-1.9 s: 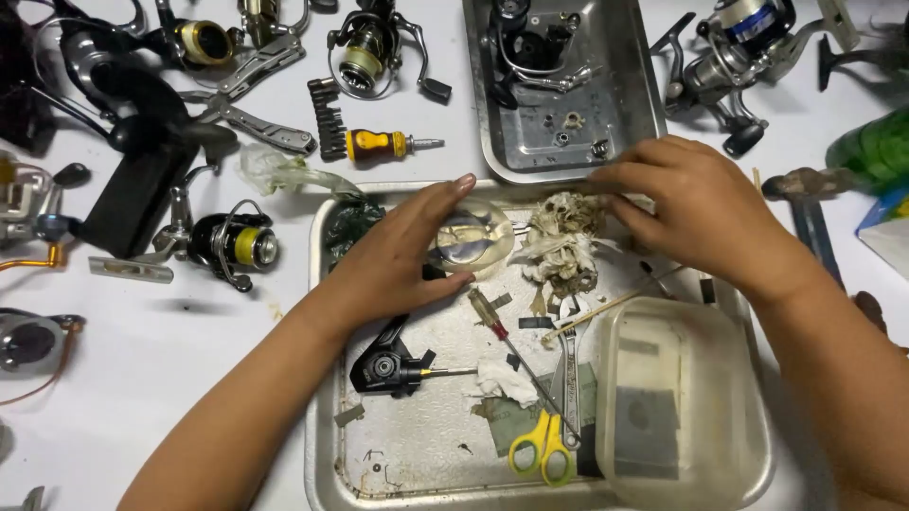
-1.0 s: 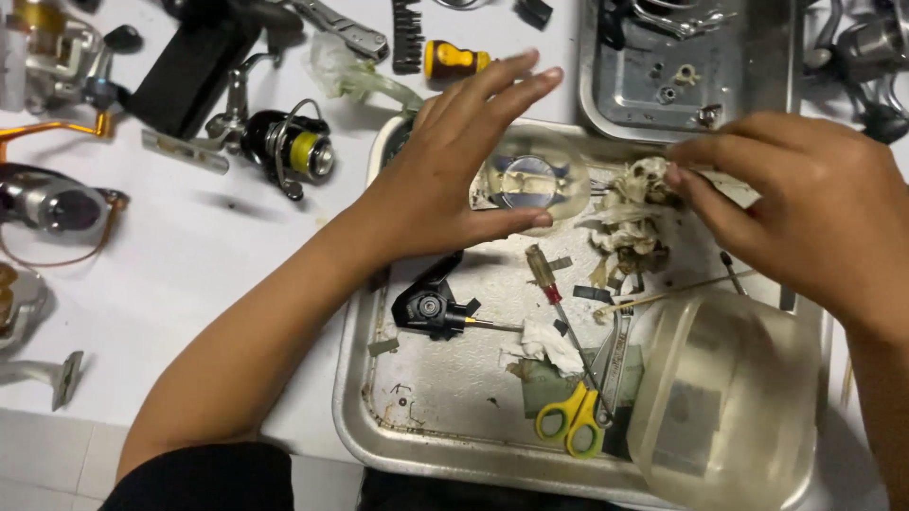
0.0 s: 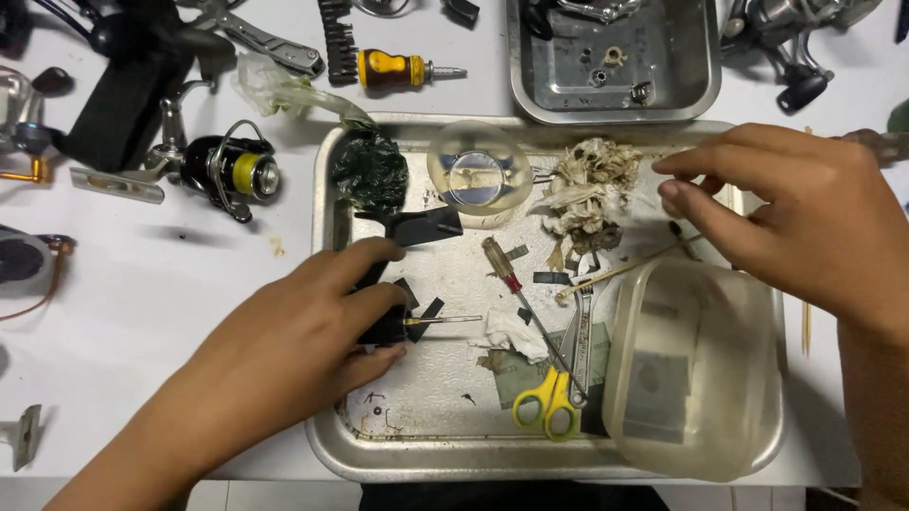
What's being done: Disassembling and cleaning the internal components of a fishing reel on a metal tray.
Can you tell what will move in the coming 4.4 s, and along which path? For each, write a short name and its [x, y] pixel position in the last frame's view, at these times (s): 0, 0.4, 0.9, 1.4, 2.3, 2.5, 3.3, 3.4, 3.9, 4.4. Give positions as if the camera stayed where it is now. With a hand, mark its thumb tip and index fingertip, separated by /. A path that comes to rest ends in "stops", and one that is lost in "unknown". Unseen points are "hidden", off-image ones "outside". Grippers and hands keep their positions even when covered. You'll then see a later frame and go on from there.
black fishing reel body with shaft: [389, 321] [513, 135] [506, 70] [507, 94] [505, 112] [504, 111] [509, 114] [507, 113] [476, 63] [451, 40]
brass pinion gear tube: [415, 321] [545, 136] [524, 71] [521, 110] [535, 130] [531, 134] [527, 126] [524, 122] [459, 48] [416, 2]
left hand: [403, 352]/[402, 305] [538, 187]/[552, 114] [520, 116]/[528, 49] [520, 136]/[529, 82] [516, 154]/[526, 92] [516, 151]/[525, 97] [521, 166]/[522, 89] [522, 165]/[521, 91] [481, 94]/[472, 49] [425, 44]/[455, 10]
right hand: [668, 185]/[666, 175] [697, 198]/[694, 174] [739, 172]/[736, 155] [722, 160]/[723, 146] [714, 171]/[710, 157] [711, 174]/[705, 159] [697, 177]/[687, 166] stops

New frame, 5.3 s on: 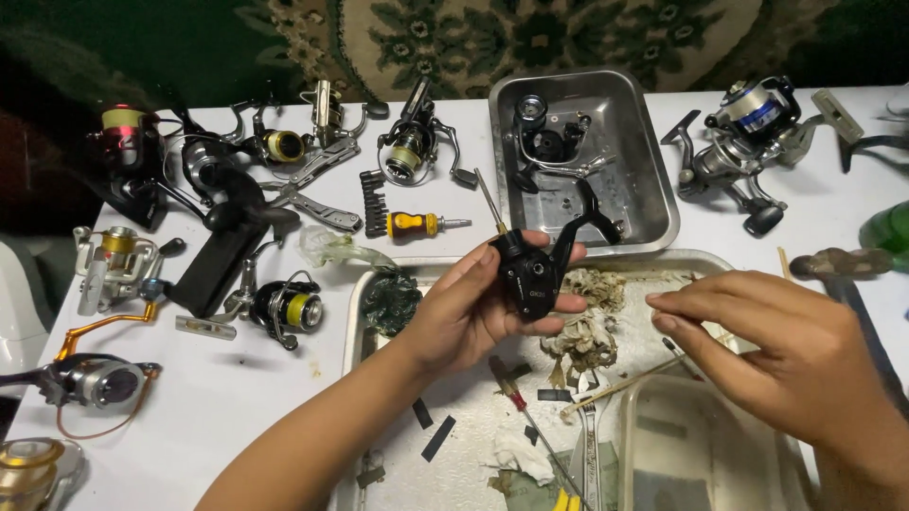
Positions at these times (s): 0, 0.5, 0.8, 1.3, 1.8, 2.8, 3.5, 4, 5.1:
black fishing reel body with shaft: [530, 274] [538, 286] [540, 281] [542, 299] [547, 345] [544, 347] [544, 350] [532, 341] [522, 321]
brass pinion gear tube: [501, 227] [512, 241] [522, 247] [544, 303] [566, 352] hidden [576, 346] [570, 343] [568, 339]
left hand: [499, 253]/[547, 246] [511, 266]/[558, 261] [520, 274]/[558, 258] [548, 336]/[568, 287] [553, 386]/[571, 332] [555, 387]/[564, 329] [553, 392]/[568, 331] [556, 381]/[557, 317] [549, 360]/[543, 309]
right hand: [661, 327]/[659, 310] [618, 324]/[605, 288] [547, 322]/[539, 279] [596, 307]/[608, 293] [589, 360]/[576, 331] [566, 354]/[557, 340] [570, 354]/[563, 342] [569, 351]/[565, 332] [569, 342]/[577, 330]

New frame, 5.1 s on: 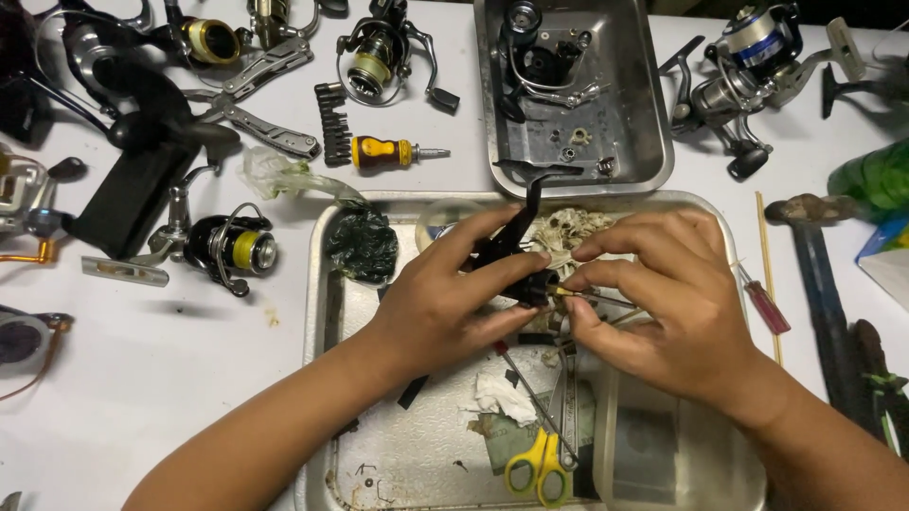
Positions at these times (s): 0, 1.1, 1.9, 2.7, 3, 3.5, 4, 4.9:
black fishing reel body with shaft: [514, 273] [514, 270] [504, 255] [408, 350] [416, 386] [427, 416] [404, 389] [387, 357]
brass pinion gear tube: [565, 292] [557, 287] [630, 270] [619, 269] [601, 290] [587, 292] [575, 288] [577, 271]
small metal ball bearing: hidden [547, 283] [611, 268] [606, 275] [589, 296] [576, 299] [565, 295] [567, 275]
left hand: [541, 315]/[541, 259] [535, 311]/[536, 251] [525, 290]/[521, 235] [430, 389]/[421, 330] [437, 429]/[427, 366] [446, 461]/[440, 401] [419, 427]/[413, 374] [407, 394]/[399, 341]
right hand: [567, 296]/[577, 283] [561, 300]/[564, 283] [631, 276]/[639, 262] [642, 258]/[636, 251] [615, 288]/[613, 275] [599, 285]/[597, 277] [590, 282]/[586, 274] [593, 277]/[584, 259]

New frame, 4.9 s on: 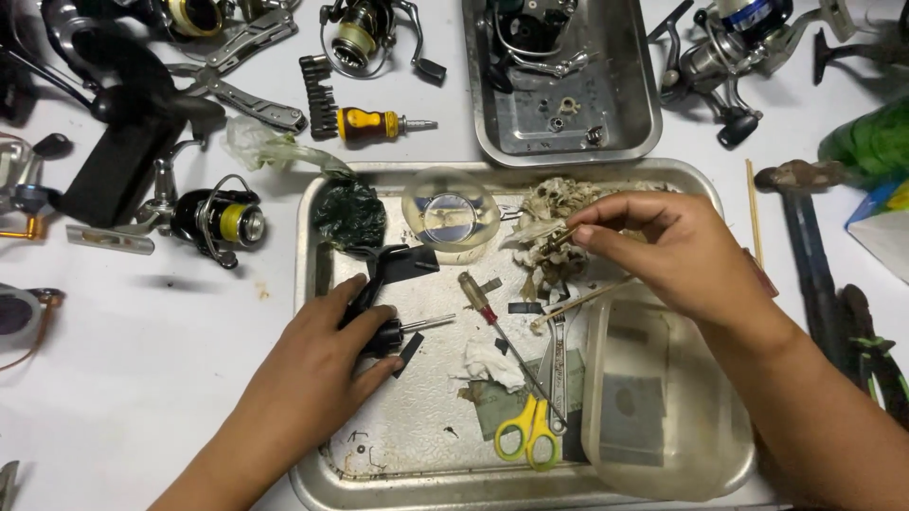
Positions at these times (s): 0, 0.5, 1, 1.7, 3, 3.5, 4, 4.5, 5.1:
brass pinion gear tube: [564, 234] [551, 216] [542, 210] [546, 216] [543, 225] [547, 223] [550, 228] [539, 224] [508, 166]
small metal ball bearing: [554, 238] [542, 216] [529, 204] [528, 208] hidden hidden [552, 222] [550, 219] [710, 216]
left hand: [398, 362]/[390, 311] [521, 243]/[523, 195] [521, 226]/[512, 204] [517, 216]/[504, 205] [522, 219]/[511, 212] [520, 220]/[512, 208] [520, 228]/[513, 213] [508, 221]/[499, 217] [491, 172]/[482, 158]
right hand: [579, 239]/[570, 222] [569, 219]/[561, 199] [558, 212]/[555, 187] [527, 236]/[529, 196] [548, 224]/[535, 211] [541, 230]/[533, 210] [548, 235]/[547, 210] [551, 228]/[550, 211] [697, 222]/[715, 208]

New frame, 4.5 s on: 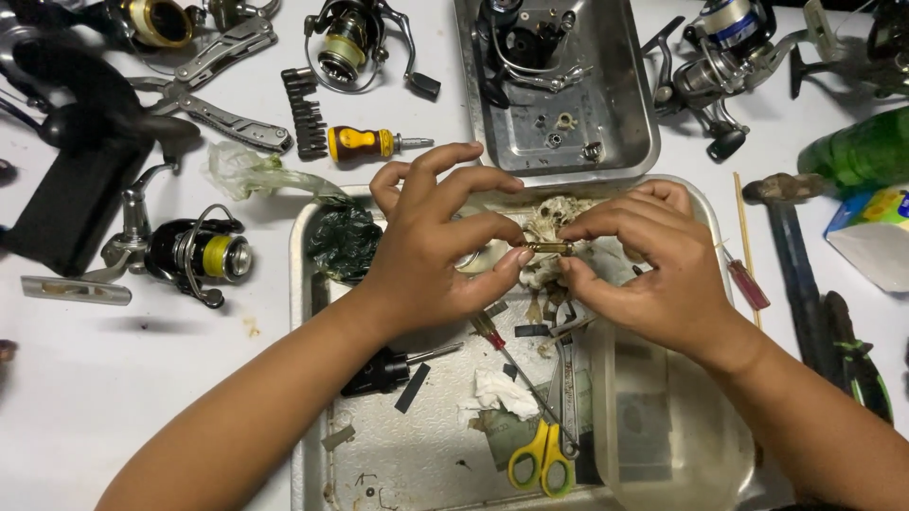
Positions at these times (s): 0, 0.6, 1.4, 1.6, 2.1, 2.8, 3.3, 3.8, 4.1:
brass pinion gear tube: [545, 247] [513, 188] [483, 391] [490, 404] [548, 184] [516, 158] stops
small metal ball bearing: [565, 248] [718, 239] [740, 258] [735, 268] [747, 284] [742, 269] [739, 270] [737, 270] [708, 269]
crumpled white tissue: [498, 393] [498, 393] [498, 393] [498, 393] [498, 393] [498, 393] [347, 398] [158, 404] [142, 408]
left hand: [523, 252]/[512, 247] [501, 200]/[492, 186] [474, 403]/[462, 398] [482, 416]/[471, 412] [552, 188]/[542, 183] [509, 142]/[502, 134] [481, 391]/[531, 374] [146, 424]/[119, 377] [250, 377]/[231, 312]
right hand: [564, 256]/[564, 240] [704, 244]/[722, 231] [732, 269]/[726, 244] [733, 278]/[727, 256] [734, 278]/[752, 269] [735, 275]/[737, 263] unknown

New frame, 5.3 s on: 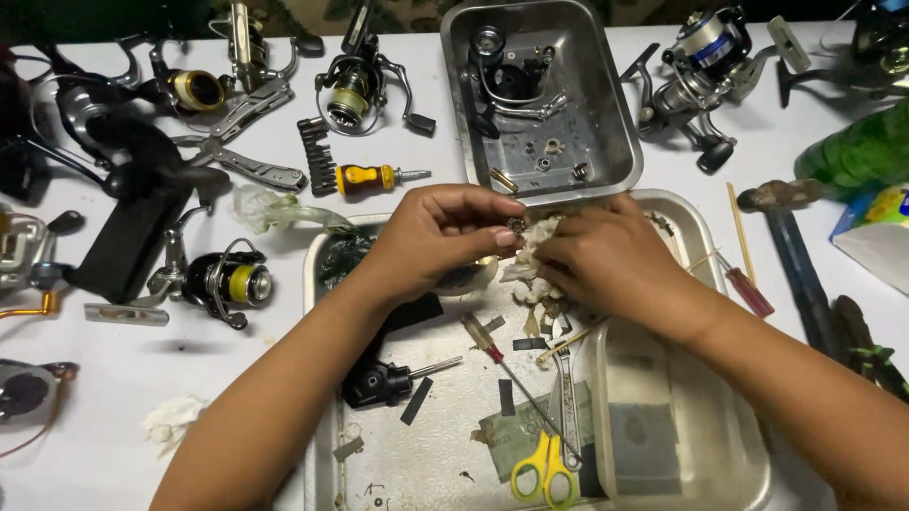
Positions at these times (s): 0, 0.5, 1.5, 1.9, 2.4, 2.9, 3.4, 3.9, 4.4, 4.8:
small metal ball bearing: [516, 226] [546, 248] [529, 252] hidden hidden hidden hidden hidden hidden hidden
grease-stained crumpled rag: [541, 258] [568, 258] [565, 262] [566, 265] [558, 275] [555, 272] [557, 267] [562, 270] [544, 246] [545, 228]
left hand: [512, 243]/[516, 210] [543, 266]/[550, 225] [544, 271]/[547, 238] [542, 253]/[558, 230] [537, 253]/[544, 228] [536, 244]/[542, 225] [544, 261]/[545, 231] [543, 250]/[545, 237] [532, 241]/[530, 222] [534, 240]/[538, 221]
right hand: [547, 274]/[546, 259] [582, 243]/[574, 227] [565, 239]/[566, 210] [569, 237]/[565, 218] [555, 248]/[556, 229] [562, 242]/[561, 222] [573, 243]/[568, 221] [573, 241]/[566, 223] [546, 236]/[543, 227] [546, 231]/[545, 223]

